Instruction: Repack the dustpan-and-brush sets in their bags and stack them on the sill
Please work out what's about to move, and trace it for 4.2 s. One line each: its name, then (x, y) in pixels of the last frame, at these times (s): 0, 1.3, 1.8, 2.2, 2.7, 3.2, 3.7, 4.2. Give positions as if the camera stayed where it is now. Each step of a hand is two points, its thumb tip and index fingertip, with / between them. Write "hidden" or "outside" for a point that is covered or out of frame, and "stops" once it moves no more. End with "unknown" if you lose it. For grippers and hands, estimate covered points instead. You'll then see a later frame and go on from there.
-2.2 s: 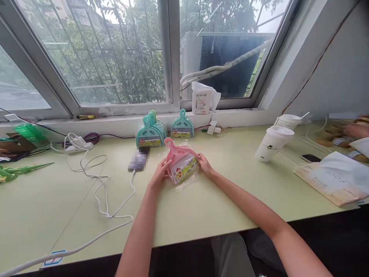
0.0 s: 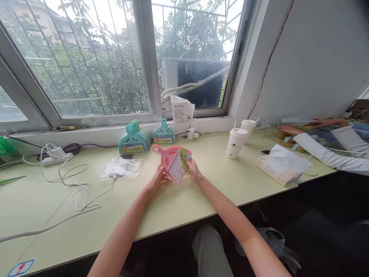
pink dustpan: (174, 162) (170, 170) (167, 161) (165, 171) (182, 172) stops
pink hand brush with white bristles: (174, 163) (171, 170) (190, 163) (195, 170) (186, 175) (184, 172) stops
colourful paper label card: (185, 161) (220, 161) stops
left hand: (163, 165)/(164, 161) (165, 163)/(168, 158) (160, 160)/(160, 155) (156, 164)/(153, 164) (173, 170)/(172, 175) (170, 174)/(175, 172) (169, 174)/(175, 174) (170, 171)/(174, 166)
right hand: (183, 158)/(183, 159) (173, 162)/(175, 163) (191, 154)/(191, 156) (191, 162)/(195, 162) (184, 166)/(185, 166) (179, 171)/(179, 171) stops

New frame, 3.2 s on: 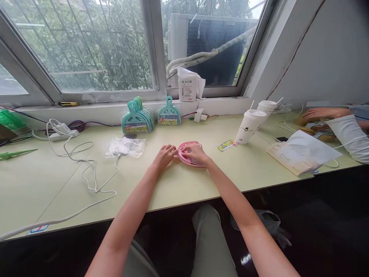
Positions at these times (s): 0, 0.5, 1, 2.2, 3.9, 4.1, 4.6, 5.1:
pink dustpan: (188, 153) (188, 153) (188, 155) (161, 145) (173, 140) (175, 140) (178, 143) (178, 146)
pink hand brush with white bristles: (188, 154) (187, 154) (187, 155) (162, 145) (173, 141) (175, 141) (179, 144) (178, 147)
colourful paper label card: (227, 145) (227, 145) (227, 145) (190, 143) (177, 145) (179, 146) (183, 146) (183, 147)
clear plastic bag: (126, 147) (126, 147) (126, 147) (126, 147) (126, 147) (126, 147) (143, 146) (151, 145)
left hand: (173, 155)/(178, 154) (172, 155)/(179, 156) (174, 152)/(178, 147) (150, 138)/(152, 139) (173, 147)/(168, 136) (174, 146)/(170, 135) (154, 150)/(155, 149) (162, 153)/(164, 153)
right hand: (182, 153)/(182, 153) (182, 153)/(183, 153) (182, 152)/(183, 151) (197, 148)/(191, 149) (180, 143)/(185, 137) (181, 145)/(181, 141) (185, 145)/(185, 140) (187, 146)/(185, 142)

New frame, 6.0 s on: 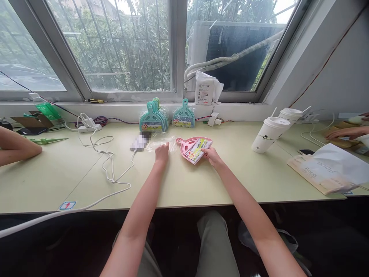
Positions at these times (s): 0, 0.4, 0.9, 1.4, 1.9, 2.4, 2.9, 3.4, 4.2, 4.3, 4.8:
pink dustpan: (193, 148) (189, 151) (190, 142) (195, 136) (197, 136) (189, 140) (188, 144) (187, 143) (196, 136) (196, 136) (199, 136)
pink hand brush with white bristles: (194, 149) (190, 152) (190, 143) (195, 137) (197, 137) (190, 140) (188, 145) (188, 144) (196, 136) (196, 137) (199, 137)
colourful paper label card: (197, 150) (194, 152) (195, 146) (199, 142) (202, 140) (194, 146) (192, 149) (192, 147) (199, 142) stops
clear plastic bag: (160, 145) (163, 141) (178, 135) (191, 129) (193, 129) (186, 135) (185, 139) (184, 139) (193, 132) (194, 134) (198, 135)
left hand: (163, 151)/(168, 145) (168, 145)/(171, 140) (181, 141)/(176, 133) (188, 140)/(191, 134) (187, 139)/(194, 136) (185, 140)/(180, 133) (185, 147)/(189, 138) (187, 148)/(192, 141) (193, 151)/(195, 147) (193, 147)/(191, 140) (192, 144)/(195, 142)
right hand: (201, 150)/(200, 145) (199, 152)/(197, 147) (198, 147)/(198, 144) (201, 143)/(202, 140) (203, 142)/(203, 140) (197, 145)/(197, 143) (193, 148)/(193, 146) (192, 148)/(192, 146) (201, 144)/(202, 142) (202, 143)/(203, 141) (205, 143)/(206, 141)

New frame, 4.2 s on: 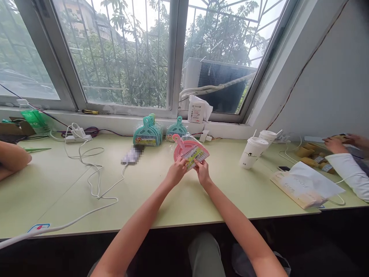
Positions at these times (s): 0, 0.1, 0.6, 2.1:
left hand: (187, 166)/(189, 162) (187, 162)/(185, 155) (186, 159)/(189, 157) (184, 161)/(181, 150)

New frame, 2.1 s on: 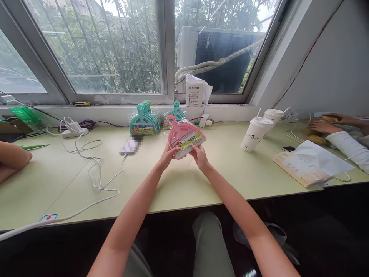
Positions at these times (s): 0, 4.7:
pink dustpan: (185, 137) (171, 142)
pink hand brush with white bristles: (186, 138) (171, 143)
colourful paper label card: (188, 143) (169, 152)
clear plastic bag: (186, 137) (171, 144)
left hand: (180, 148)/(178, 137) (165, 148)/(170, 143)
right hand: (191, 143)/(190, 142) (179, 165)/(170, 158)

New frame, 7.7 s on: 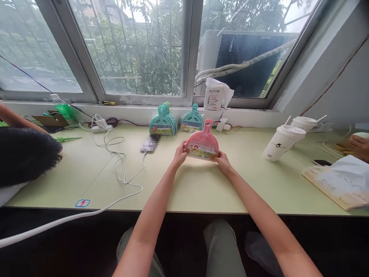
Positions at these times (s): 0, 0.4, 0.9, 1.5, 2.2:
pink dustpan: (203, 143) (190, 132) (164, 125) (158, 126) (158, 127)
pink hand brush with white bristles: (203, 145) (190, 133) (164, 126) (158, 127) (158, 128)
colourful paper label card: (201, 152) (188, 139) (164, 132) (158, 133) (158, 134)
clear plastic bag: (202, 146) (189, 135) (164, 128) (158, 129) (158, 129)
left hand: (191, 150)/(190, 140) (168, 144)/(153, 134) (152, 154)/(141, 145) (151, 155)/(143, 147) (144, 123)/(146, 125)
right hand: (209, 156)/(209, 150) (196, 141)/(198, 137) (172, 132)/(174, 130) (166, 132)/(169, 128) (169, 134)/(171, 125)

